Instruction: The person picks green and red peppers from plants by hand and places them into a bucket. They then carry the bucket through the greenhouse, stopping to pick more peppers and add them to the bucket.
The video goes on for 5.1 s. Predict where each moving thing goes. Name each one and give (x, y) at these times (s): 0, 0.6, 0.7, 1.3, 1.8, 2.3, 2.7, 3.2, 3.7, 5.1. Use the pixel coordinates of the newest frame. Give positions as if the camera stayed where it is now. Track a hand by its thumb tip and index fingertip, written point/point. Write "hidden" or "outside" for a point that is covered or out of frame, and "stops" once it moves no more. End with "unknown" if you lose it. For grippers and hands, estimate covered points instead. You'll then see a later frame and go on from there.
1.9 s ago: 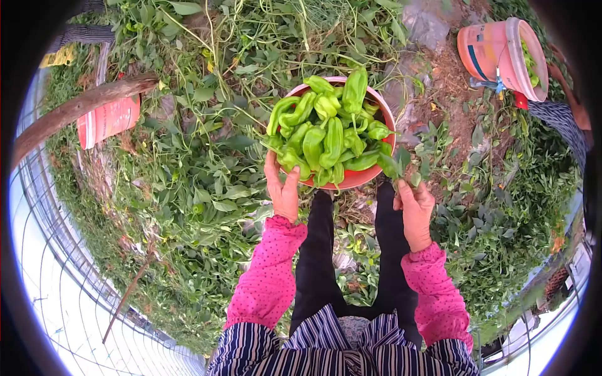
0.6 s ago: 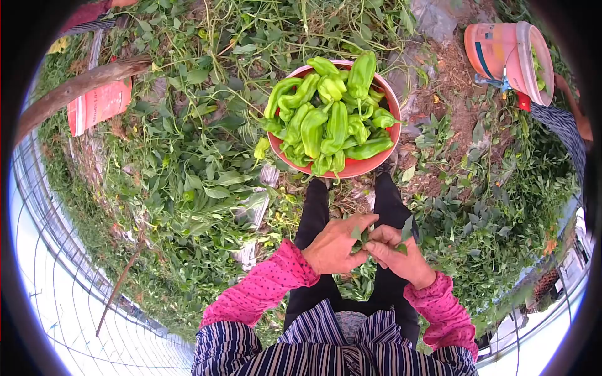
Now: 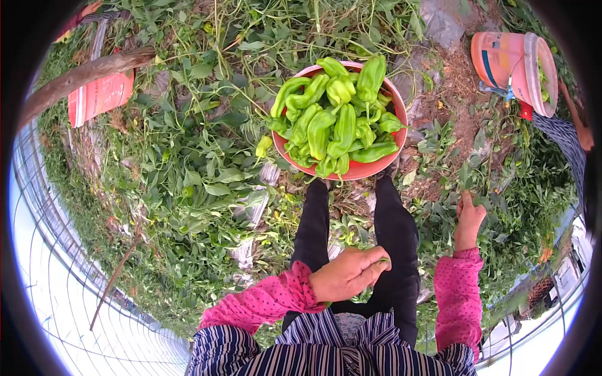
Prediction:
pink bucket of green peppers: (339, 120) (339, 120) (339, 120) (339, 120) (339, 120) (339, 120) (339, 120) (339, 120) (337, 123) (236, 357)
pale yellow-green pepper: (264, 146) (264, 146) (264, 146) (264, 141) (281, 202) (388, 132) (383, 132) outside stops
small dark green pepper: (384, 262) (366, 182) (371, 180) (363, 171) (359, 169) hidden hidden hidden hidden hidden
left hand: (386, 262)/(386, 266) (362, 222)/(365, 197) (326, 216)/(327, 200) (268, 151)/(259, 145) (283, 208)/(272, 191) (392, 153)/(372, 135) (341, 199)/(336, 192) (274, 146)/(275, 145) (278, 129)/(285, 130) (231, 367)/(241, 353)
right hand: (461, 192)/(460, 194) (369, 193)/(380, 178) (364, 186)/(375, 172) (358, 176)/(368, 166) (359, 178)/(380, 168) (403, 146)/(411, 136) (388, 141)/(398, 118) (403, 119)/(410, 104) (391, 95)/(395, 97) (205, 358)/(205, 336)

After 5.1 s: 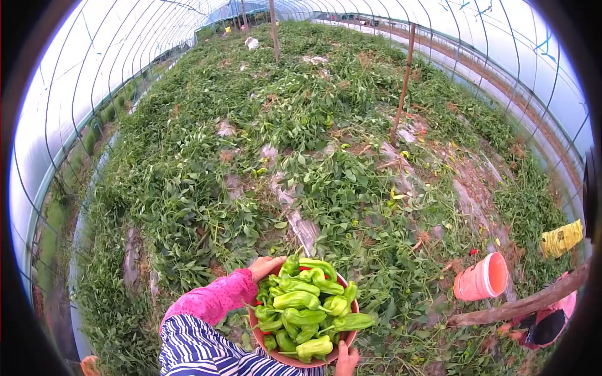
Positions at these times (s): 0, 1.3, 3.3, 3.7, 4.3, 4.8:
pink bucket of green peppers: (304, 311) (292, 351) (309, 327) (289, 333) (280, 329) (300, 330)
left hand: (285, 257)/(283, 267) (224, 318)/(241, 319) unknown
right hand: (343, 341)/(347, 338) (347, 353)/(355, 353) (339, 334)/(340, 336) (340, 336)/(342, 340) (335, 331)/(339, 337) (353, 337)/(351, 343)

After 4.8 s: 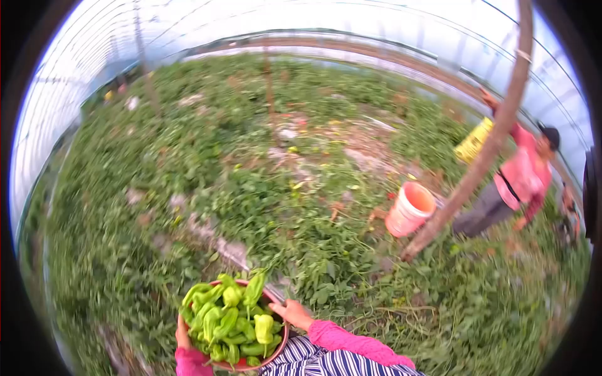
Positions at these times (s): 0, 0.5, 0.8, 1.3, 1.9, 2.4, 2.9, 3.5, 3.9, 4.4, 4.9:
pink bucket of green peppers: (236, 323) (238, 322) (230, 336) (230, 339) (224, 334) (228, 332) (221, 348) (200, 349) (197, 346) (207, 342) (207, 349)
left hand: (180, 315)/(194, 311) (194, 313)/(211, 307) (174, 332)/(189, 326) (178, 345)/(192, 345) (176, 342)/(191, 345) (176, 336)/(191, 341) (175, 360)/(186, 353) (161, 363)/(172, 355) (158, 358)/(168, 352) (165, 357)/(174, 351) (165, 371)/(173, 360)
right hand: (274, 305)/(284, 311) (261, 313)/(275, 316) (261, 315)/(274, 319) (258, 314)/(272, 317) (246, 309)/(262, 312) (253, 308)/(268, 312) (242, 319)/(260, 318) (214, 322)/(231, 319) (209, 317)/(228, 317) (222, 313)/(239, 312) (218, 317)/(233, 312)

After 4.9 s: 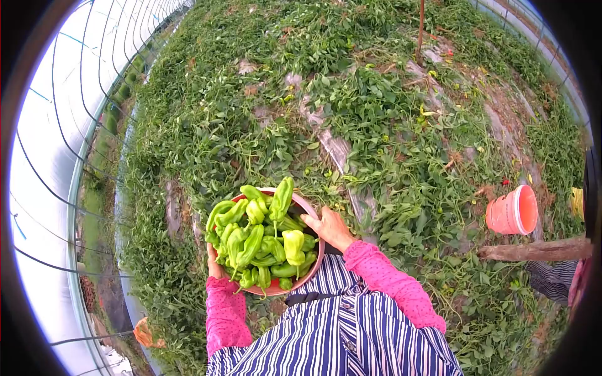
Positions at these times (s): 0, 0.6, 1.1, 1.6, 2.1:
pink bucket of green peppers: (267, 241) (246, 189) (231, 142) (225, 116) (224, 80)
left hand: (208, 240)/(225, 230) (196, 198)/(211, 195) (192, 157)/(205, 157) (194, 129)/(203, 130) (191, 92)/(200, 91)
right hand: (304, 218)/(321, 219) (269, 163)/(285, 168) (249, 115)/(265, 123) (240, 92)/(251, 99) (240, 61)/(251, 68)

